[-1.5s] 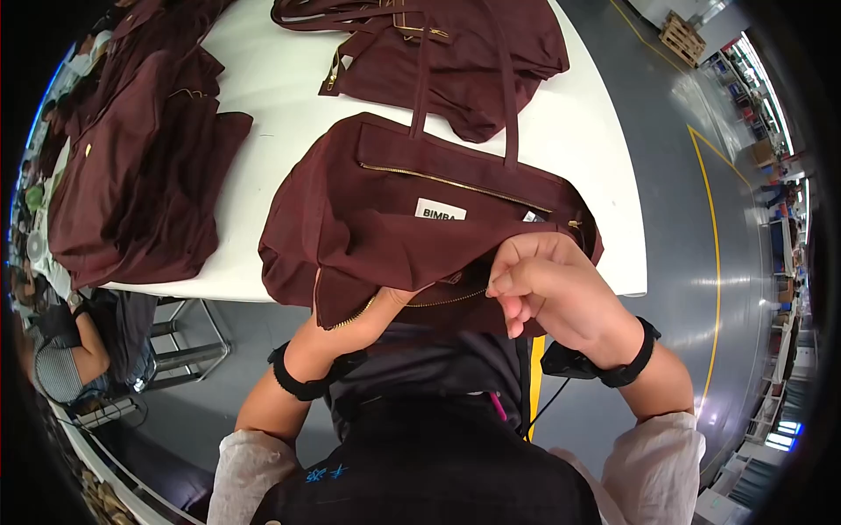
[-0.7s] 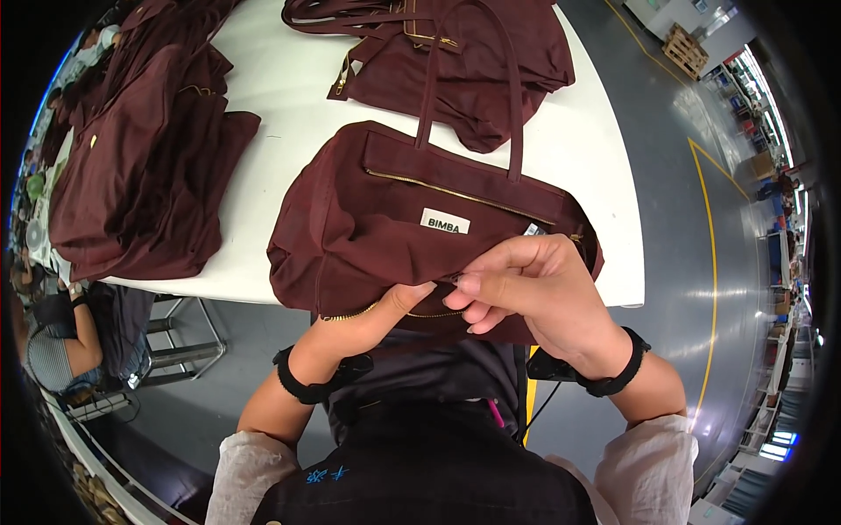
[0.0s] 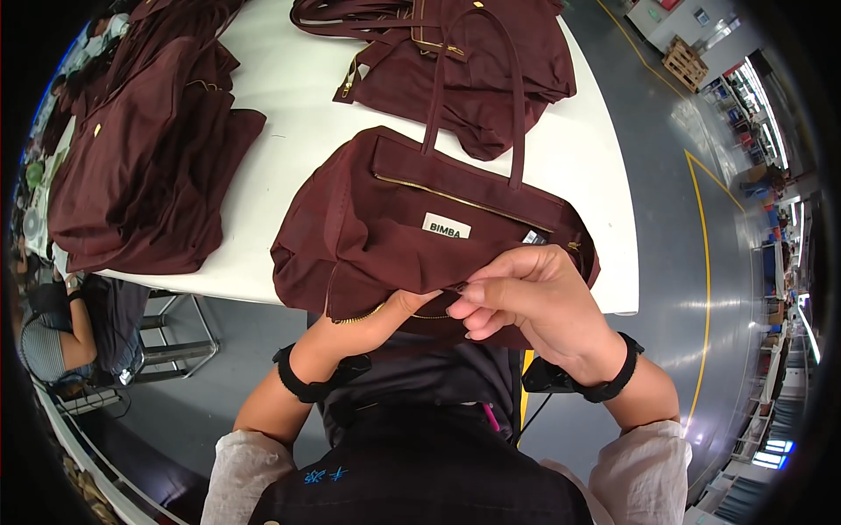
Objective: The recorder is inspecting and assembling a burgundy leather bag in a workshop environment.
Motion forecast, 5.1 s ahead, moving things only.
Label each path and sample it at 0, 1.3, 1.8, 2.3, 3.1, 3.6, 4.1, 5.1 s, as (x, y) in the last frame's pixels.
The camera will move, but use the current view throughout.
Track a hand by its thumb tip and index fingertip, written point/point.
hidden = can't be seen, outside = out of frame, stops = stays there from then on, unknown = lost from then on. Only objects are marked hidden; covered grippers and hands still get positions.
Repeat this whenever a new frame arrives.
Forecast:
burgundy tote bag with gold zipper: (431, 240) (437, 239) (449, 247) (449, 244) (440, 247) (444, 251) (443, 247) (453, 244)
left hand: (425, 288)/(437, 260) (426, 286)/(431, 255) (399, 257)/(390, 220) (449, 315)/(436, 275) (495, 301)/(497, 275) (502, 308)/(508, 291) (513, 308)/(518, 299) (525, 307)/(527, 290)
right hand: (474, 286)/(463, 285) (475, 281)/(464, 282) (553, 301)/(562, 253) (528, 310)/(528, 303) (535, 322)/(544, 314) (533, 318)/(544, 302) (537, 320)/(551, 302) (556, 313)/(559, 307)

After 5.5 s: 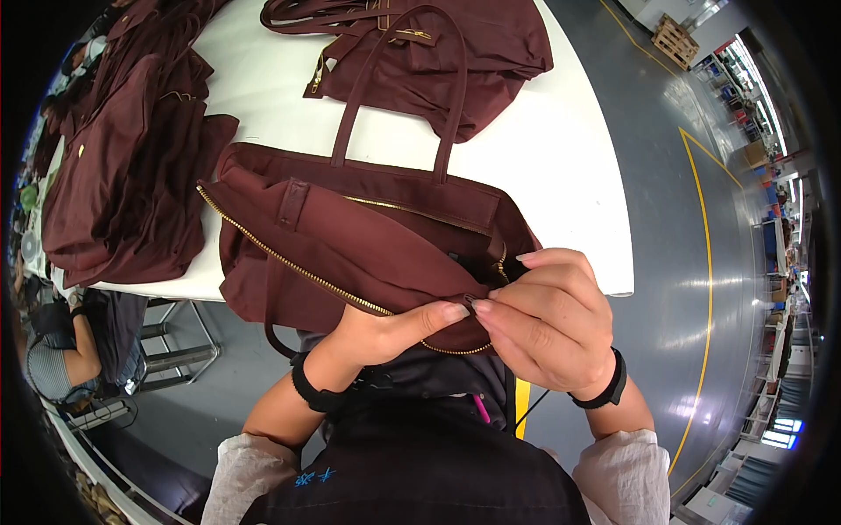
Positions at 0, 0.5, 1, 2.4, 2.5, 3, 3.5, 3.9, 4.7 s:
left hand: (459, 305)/(463, 286) (456, 303)/(460, 280) (459, 309)/(460, 282) (427, 333)/(438, 271) (427, 333)/(438, 273) (413, 333)/(435, 275) (411, 331)/(434, 275) (410, 332)/(432, 275) (407, 333)/(434, 283)
right hand: (489, 313)/(484, 306) (484, 305)/(486, 304) (486, 319)/(484, 294) (463, 317)/(467, 314) (464, 314)/(466, 311) (449, 317)/(444, 313) (446, 318)/(442, 315) stops

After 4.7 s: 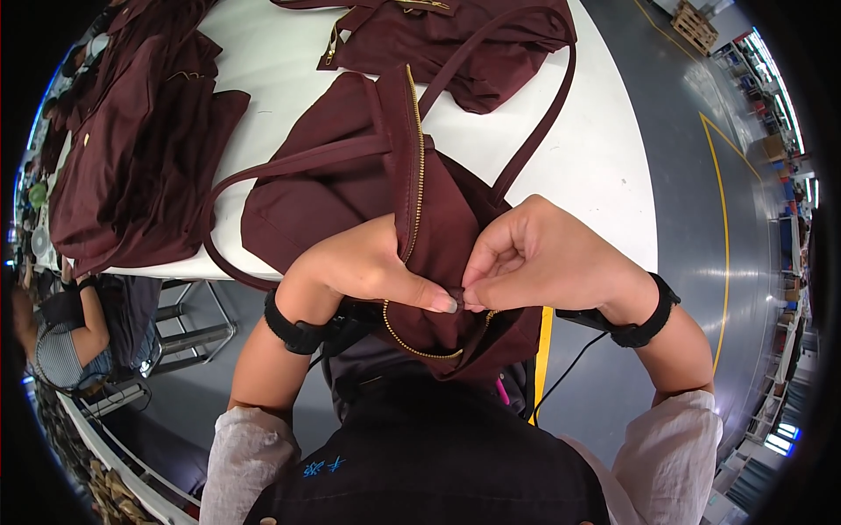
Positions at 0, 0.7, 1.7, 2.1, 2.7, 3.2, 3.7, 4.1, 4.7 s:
burgundy tote bag with gold zipper: (401, 215) (398, 218) (393, 188) (490, 222) (483, 221) (486, 225) (503, 231) (493, 233) (490, 231)
left hand: (444, 311)/(471, 258) (437, 309)/(464, 253) (428, 401)/(425, 374) (431, 348)/(447, 260) (438, 229)/(431, 188) (459, 192)/(471, 185) (478, 219)/(486, 206) (467, 225)/(477, 210) (451, 227)/(466, 222)
right hand: (482, 298)/(473, 292) (469, 292)/(467, 291) (505, 267)/(488, 242) (655, 180)/(636, 132) (628, 152)/(620, 113) (623, 176)/(631, 132) (521, 268)/(526, 241) (506, 259)/(507, 241) (497, 246)/(493, 244)

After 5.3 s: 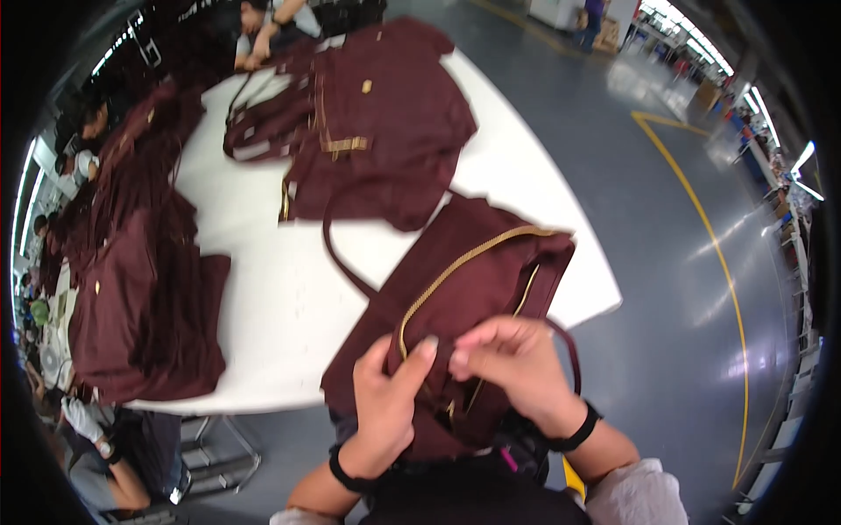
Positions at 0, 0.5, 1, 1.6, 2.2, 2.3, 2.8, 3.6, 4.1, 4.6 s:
burgundy tote bag with gold zipper: (453, 322) (454, 310) (457, 308) (451, 318) (434, 320) stops
left hand: (428, 342)/(427, 333) (427, 341)/(423, 339) (427, 341)/(422, 342) (421, 324)/(423, 317) (402, 319)/(415, 317) (399, 318)/(413, 314) (400, 324)/(417, 318) stops
right hand: (459, 354)/(454, 346) (454, 347)/(445, 354) (452, 342)/(452, 354) (469, 318)/(460, 327) (443, 332)/(436, 319) (440, 331)/(434, 316) (439, 338)/(432, 325) (441, 337)/(432, 327) (437, 340)/(432, 327) (438, 332)/(431, 324)

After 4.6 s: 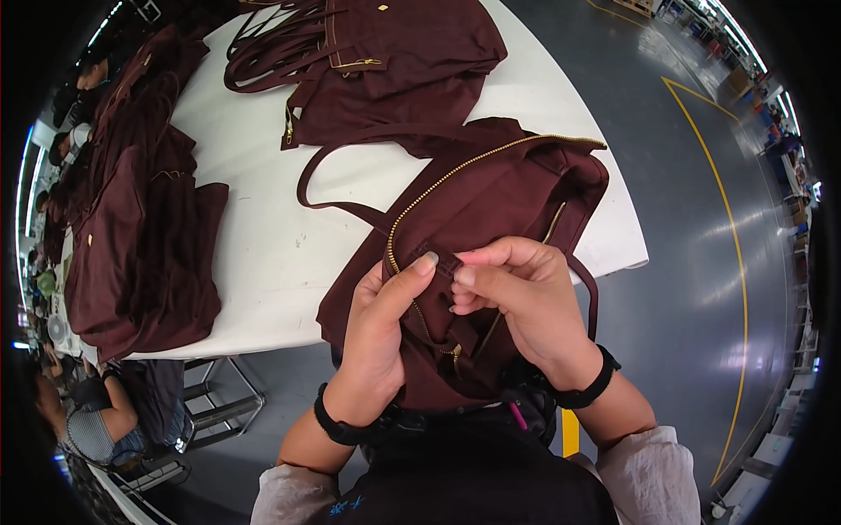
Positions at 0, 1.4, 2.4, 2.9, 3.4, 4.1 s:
left hand: (425, 258)/(438, 249) (421, 256)/(435, 250) (407, 256)/(425, 247) (412, 254)/(433, 247) stops

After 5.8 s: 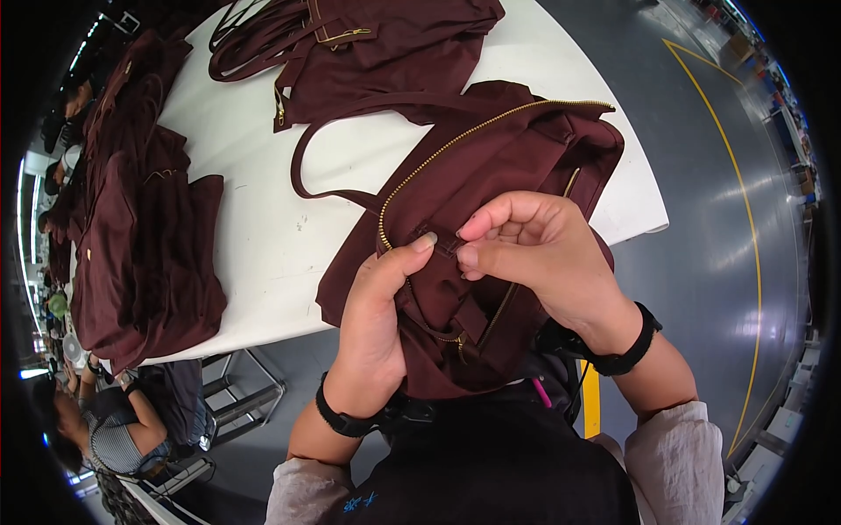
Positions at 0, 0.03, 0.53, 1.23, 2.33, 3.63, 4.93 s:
left hand: (421, 237)/(448, 232) (421, 238)/(449, 232) (419, 238)/(444, 229) (424, 241)/(437, 230) (418, 243)/(441, 234) (413, 235)/(429, 227) (418, 223)/(436, 221)

